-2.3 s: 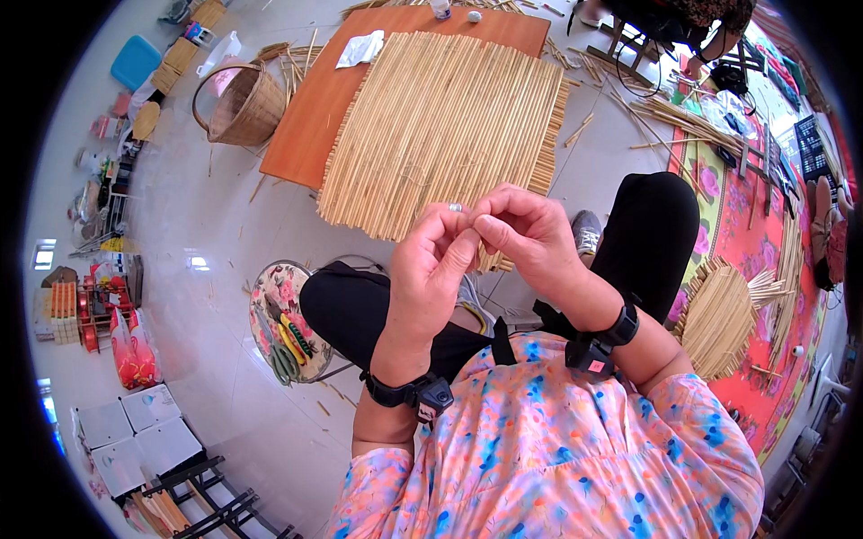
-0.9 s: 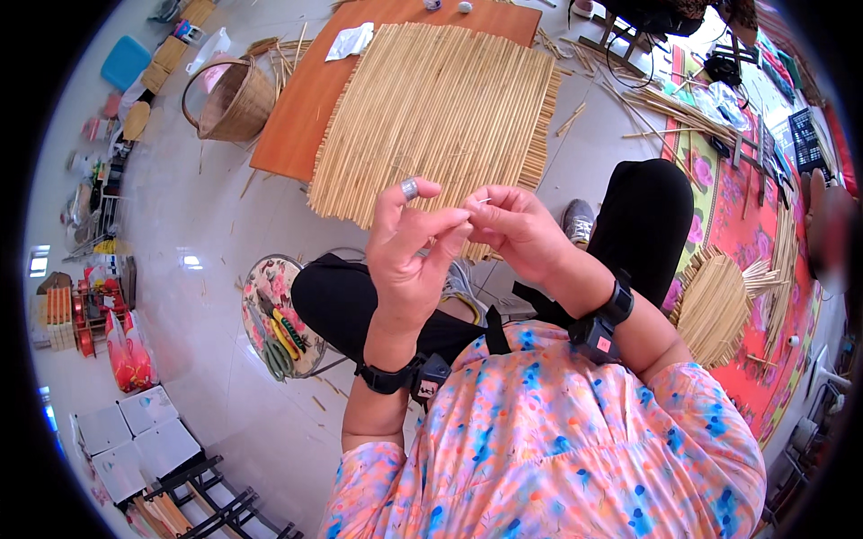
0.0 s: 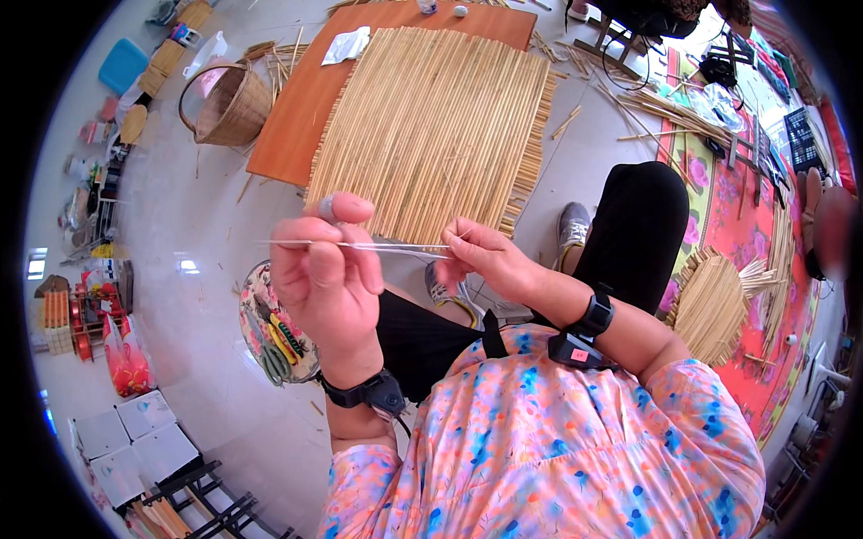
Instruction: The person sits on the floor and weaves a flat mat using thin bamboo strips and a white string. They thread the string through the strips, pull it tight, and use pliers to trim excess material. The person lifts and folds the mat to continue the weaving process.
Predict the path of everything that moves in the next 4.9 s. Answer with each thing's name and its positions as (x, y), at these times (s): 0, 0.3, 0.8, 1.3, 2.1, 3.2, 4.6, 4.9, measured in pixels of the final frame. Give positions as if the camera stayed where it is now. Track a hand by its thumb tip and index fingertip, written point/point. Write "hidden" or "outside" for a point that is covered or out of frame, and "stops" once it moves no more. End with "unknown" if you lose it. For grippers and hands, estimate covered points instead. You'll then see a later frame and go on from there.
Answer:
white string: (391, 248) (392, 213) (387, 158) (468, 215) (473, 230) (460, 225) (422, 231) (454, 232)
thin metal needle: (280, 243) (269, 190) (218, 177) hidden hidden hidden hidden hidden
left hand: (314, 254)/(328, 230) (275, 192)/(290, 189) (218, 172)/(226, 168) (466, 229)/(472, 209) (457, 234)/(456, 202) (416, 227)/(410, 227) (350, 205)/(354, 205) (411, 219)/(415, 221)
right hand: (450, 233)/(449, 254) (472, 236)/(473, 248) (556, 169)/(552, 176) (475, 222)/(479, 221) (490, 232)/(491, 227) (513, 231)/(517, 226) (490, 261)/(481, 246) (482, 236)/(483, 229)

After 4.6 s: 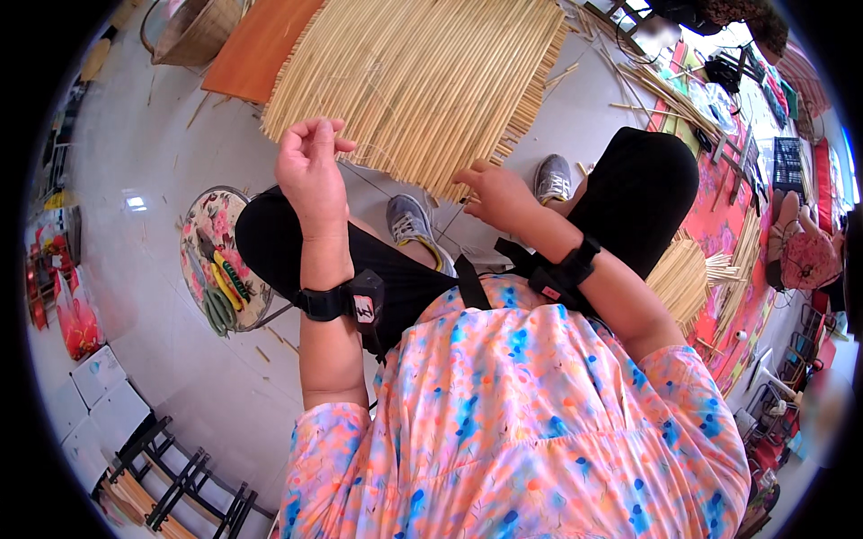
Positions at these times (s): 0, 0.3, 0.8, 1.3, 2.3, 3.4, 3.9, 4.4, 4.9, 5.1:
white string: (402, 159) (438, 163) (458, 161) (445, 149) (453, 173) (443, 165) (448, 155) (444, 154) (446, 159) (448, 160)
left hand: (322, 119)/(327, 120) (394, 143)/(398, 146) (462, 173)/(467, 173) (442, 157)/(439, 135) (443, 183)/(447, 171) (433, 161)/(432, 156) (440, 162)/(445, 145) (436, 159)/(435, 155) (441, 163)/(440, 165) (443, 165)/(444, 168)
right hand: (470, 202)/(462, 183) (466, 173)/(467, 166) (466, 156)/(456, 153) (453, 151)/(448, 149) (449, 177)/(450, 179) (449, 175)/(449, 157) (453, 165)/(458, 165) (456, 160)/(455, 156) (455, 161)/(456, 161) (457, 163)/(458, 163)

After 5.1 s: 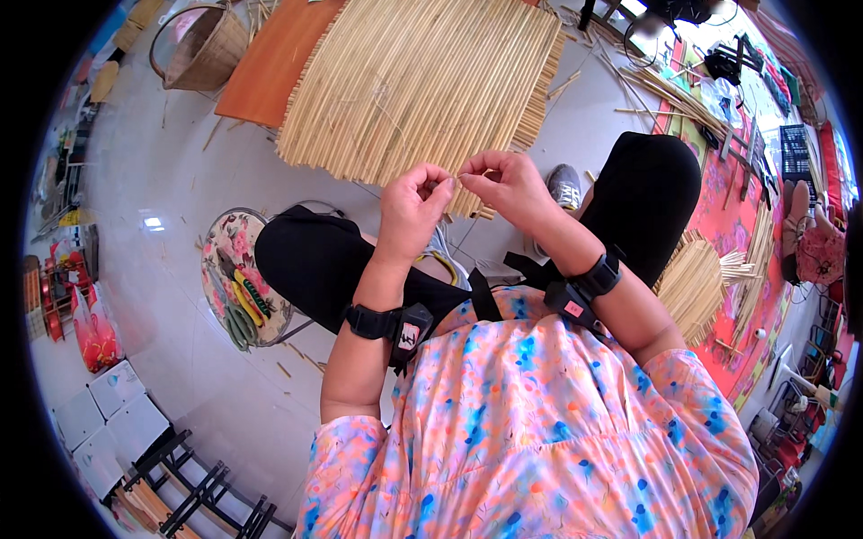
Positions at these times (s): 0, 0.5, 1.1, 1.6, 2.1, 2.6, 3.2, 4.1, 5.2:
white string: (456, 177) (465, 180) (443, 193) (462, 198) (463, 198) (466, 200) (467, 201) (461, 206) (454, 213)
left hand: (451, 181)/(452, 184) (450, 188)/(448, 191) (419, 183)/(415, 188) (453, 200)/(450, 204) (458, 202)/(454, 203) (458, 205)/(454, 206) (459, 206)/(454, 207) (450, 215)/(449, 214) (424, 227)/(419, 225)
right hand: (465, 179)/(466, 179) (481, 172)/(481, 168) (477, 214)/(467, 201) (472, 205)/(472, 199) (472, 204)/(473, 197) (478, 199)/(475, 192) (475, 198)/(478, 195) stops

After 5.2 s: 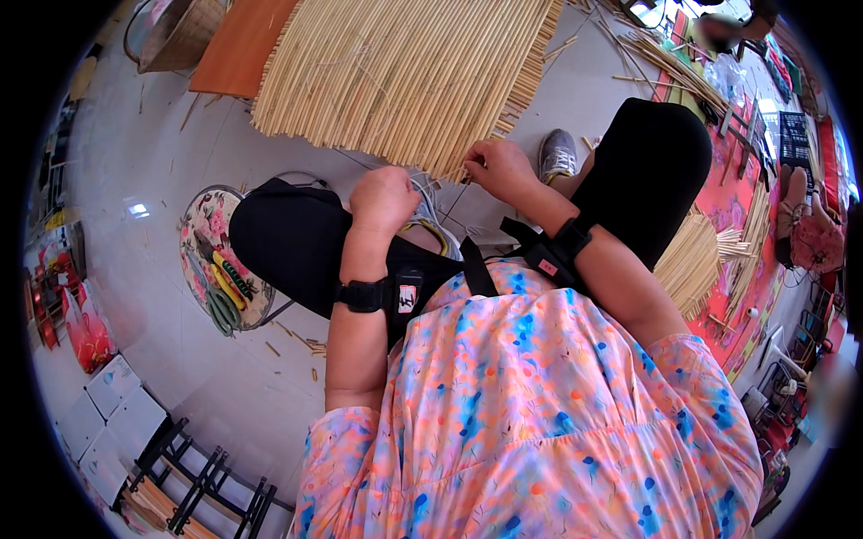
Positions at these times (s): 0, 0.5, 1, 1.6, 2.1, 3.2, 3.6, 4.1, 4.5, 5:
white string: (442, 179) (454, 166) (461, 164) (456, 168) (455, 168) (458, 175) stops
left hand: (411, 194)/(405, 192) (443, 176)/(440, 161) (461, 168)/(454, 164) (448, 174)/(443, 165) (443, 174)/(437, 173) (449, 185)/(443, 183) stops

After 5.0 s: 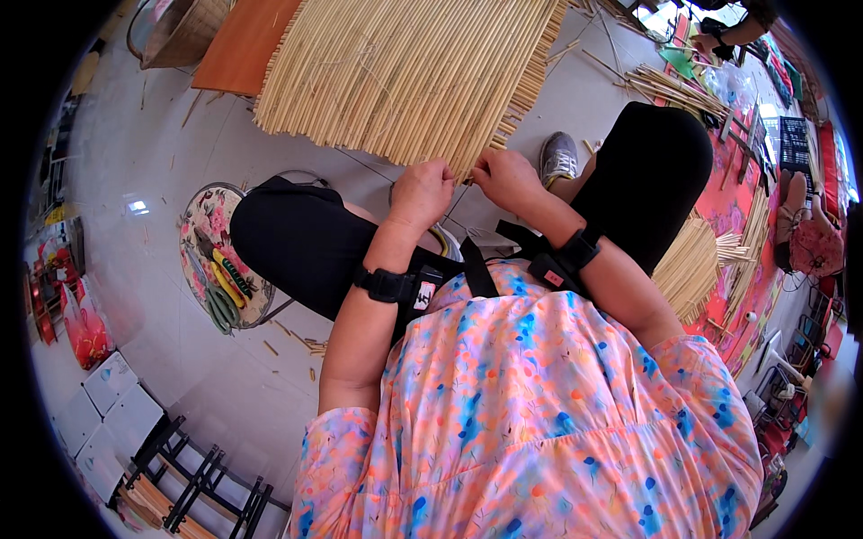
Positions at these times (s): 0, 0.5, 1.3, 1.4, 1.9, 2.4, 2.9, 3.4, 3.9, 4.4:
white string: (462, 175) (462, 171) (458, 168) (455, 170) (459, 169) (453, 170) (446, 175) (434, 171) (438, 176) (442, 168)
left hand: (449, 181)/(444, 179) (444, 180)/(445, 181) (445, 173)/(444, 172) (448, 171)/(447, 171) (455, 171)/(455, 174) (447, 171)/(443, 172) (443, 176)/(440, 174) (427, 172)/(424, 171) (426, 177)/(423, 174) (444, 181)/(444, 162)
right hand: (476, 170)/(484, 171) (481, 169)/(480, 159) (473, 162)/(476, 151) (465, 172)/(466, 159) (462, 175)/(461, 167) (466, 173)/(468, 169) (454, 180)/(454, 171) (451, 177)/(458, 174) (455, 179)/(463, 177) (455, 179)/(452, 175)

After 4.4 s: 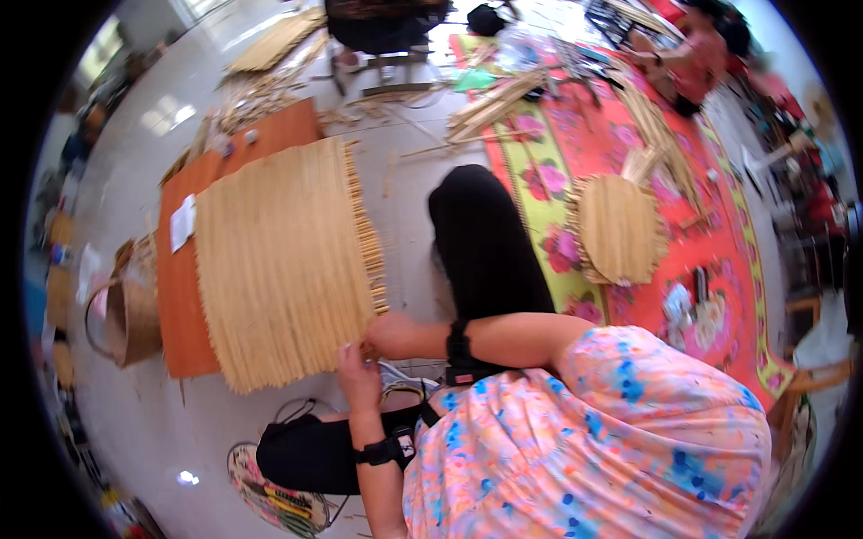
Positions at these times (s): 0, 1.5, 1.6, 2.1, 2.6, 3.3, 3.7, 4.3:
white string: (367, 348) (364, 331) (368, 331) (390, 332) stops
green-handled scissors: (289, 520) (289, 520) (289, 520) (289, 520) (278, 515) (251, 533) (360, 416) (393, 396)
left hand: (375, 355)/(364, 343) (312, 375)/(288, 363) (281, 399)/(254, 390) (283, 515)/(274, 520) (289, 512)/(284, 516) (255, 529)/(255, 518) (378, 425)/(383, 418) (411, 406)/(418, 406)
right hand: (382, 347)/(379, 345) (381, 338)/(383, 336) (382, 338)/(384, 336) (387, 326)/(390, 321) stops

